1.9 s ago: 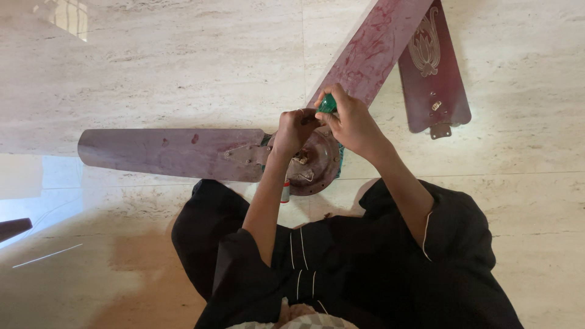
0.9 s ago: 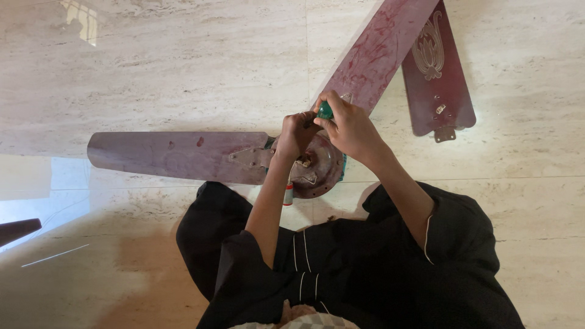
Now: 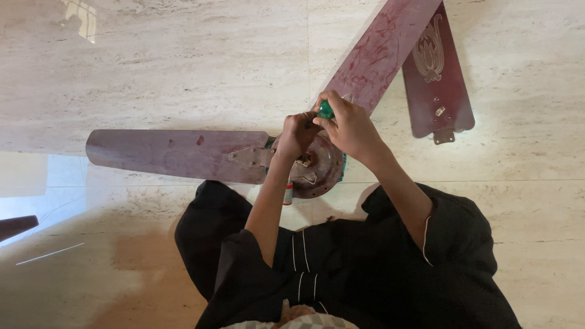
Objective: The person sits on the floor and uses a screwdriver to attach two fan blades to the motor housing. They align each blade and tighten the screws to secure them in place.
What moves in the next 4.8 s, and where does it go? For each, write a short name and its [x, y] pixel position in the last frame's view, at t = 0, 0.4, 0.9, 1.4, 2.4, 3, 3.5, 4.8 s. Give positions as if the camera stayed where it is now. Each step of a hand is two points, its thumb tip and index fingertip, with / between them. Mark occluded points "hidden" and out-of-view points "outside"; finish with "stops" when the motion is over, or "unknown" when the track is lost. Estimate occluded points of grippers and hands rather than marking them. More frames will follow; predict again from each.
green-handled screwdriver: [324, 111] [319, 111] [310, 107] [320, 112] [321, 113] [319, 110] [321, 112] [321, 117]
right hand: [313, 120]/[322, 103] [308, 121]/[316, 101] [296, 116]/[311, 99] [309, 115]/[301, 96] [314, 112]/[308, 102] [302, 112]/[300, 98] [310, 109]/[307, 101] [312, 74]/[317, 101]

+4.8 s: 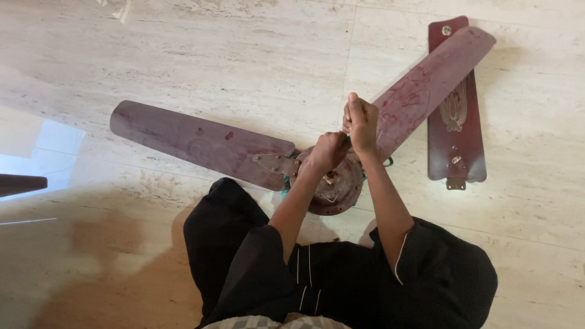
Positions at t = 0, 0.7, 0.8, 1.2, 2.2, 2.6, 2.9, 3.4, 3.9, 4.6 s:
green-handled screwdriver: [348, 137] [343, 138] [348, 137] [346, 139] [376, 129] [375, 131] [376, 134] [406, 205] [419, 202] [415, 199]
ceiling fan motor with two blades: [330, 182] [330, 182] [330, 182] [330, 182] [330, 182] [330, 182] [330, 182] [340, 171] [343, 162] [343, 161]
left hand: [350, 141]/[344, 146] [346, 148]/[348, 144] [349, 149]/[348, 143] [351, 150]/[350, 147] [345, 137]/[349, 131] [340, 128]/[343, 125] [343, 127]/[347, 126] [348, 171]/[351, 157] [352, 159]/[350, 148] [352, 156]/[345, 147]
right hand: [354, 96]/[352, 121] [328, 116]/[325, 132] [331, 122]/[320, 125] [333, 118]/[328, 127] [401, 106]/[394, 112] [398, 108]/[389, 108] [377, 123]/[376, 118] [355, 201]/[373, 165] [369, 189]/[375, 154] [364, 192]/[370, 151]

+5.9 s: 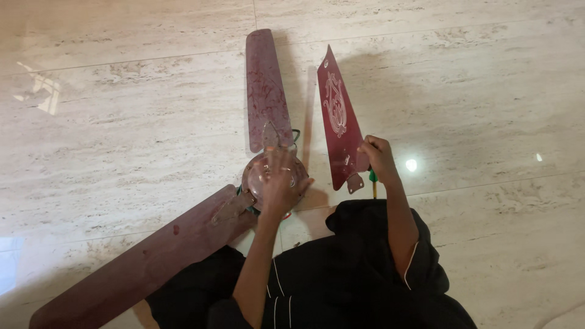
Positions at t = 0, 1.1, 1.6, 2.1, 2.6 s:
green-handled screwdriver: [373, 176] [459, 244] [443, 218] [452, 221] [425, 256]
ceiling fan motor with two blades: [275, 182] [275, 182] [275, 182] [282, 174] [285, 175]
maroon fan blade with ornament: [339, 119] [406, 245] [408, 232] [414, 234] [385, 262]
left hand: [313, 182]/[294, 151] [313, 209]/[320, 206] [313, 214]/[317, 211] [261, 205]/[277, 207] [266, 214]/[274, 211]
right hand: [359, 142]/[370, 151] [432, 246]/[447, 249] [421, 224]/[433, 223] [429, 227]/[443, 226] [403, 254]/[418, 258]

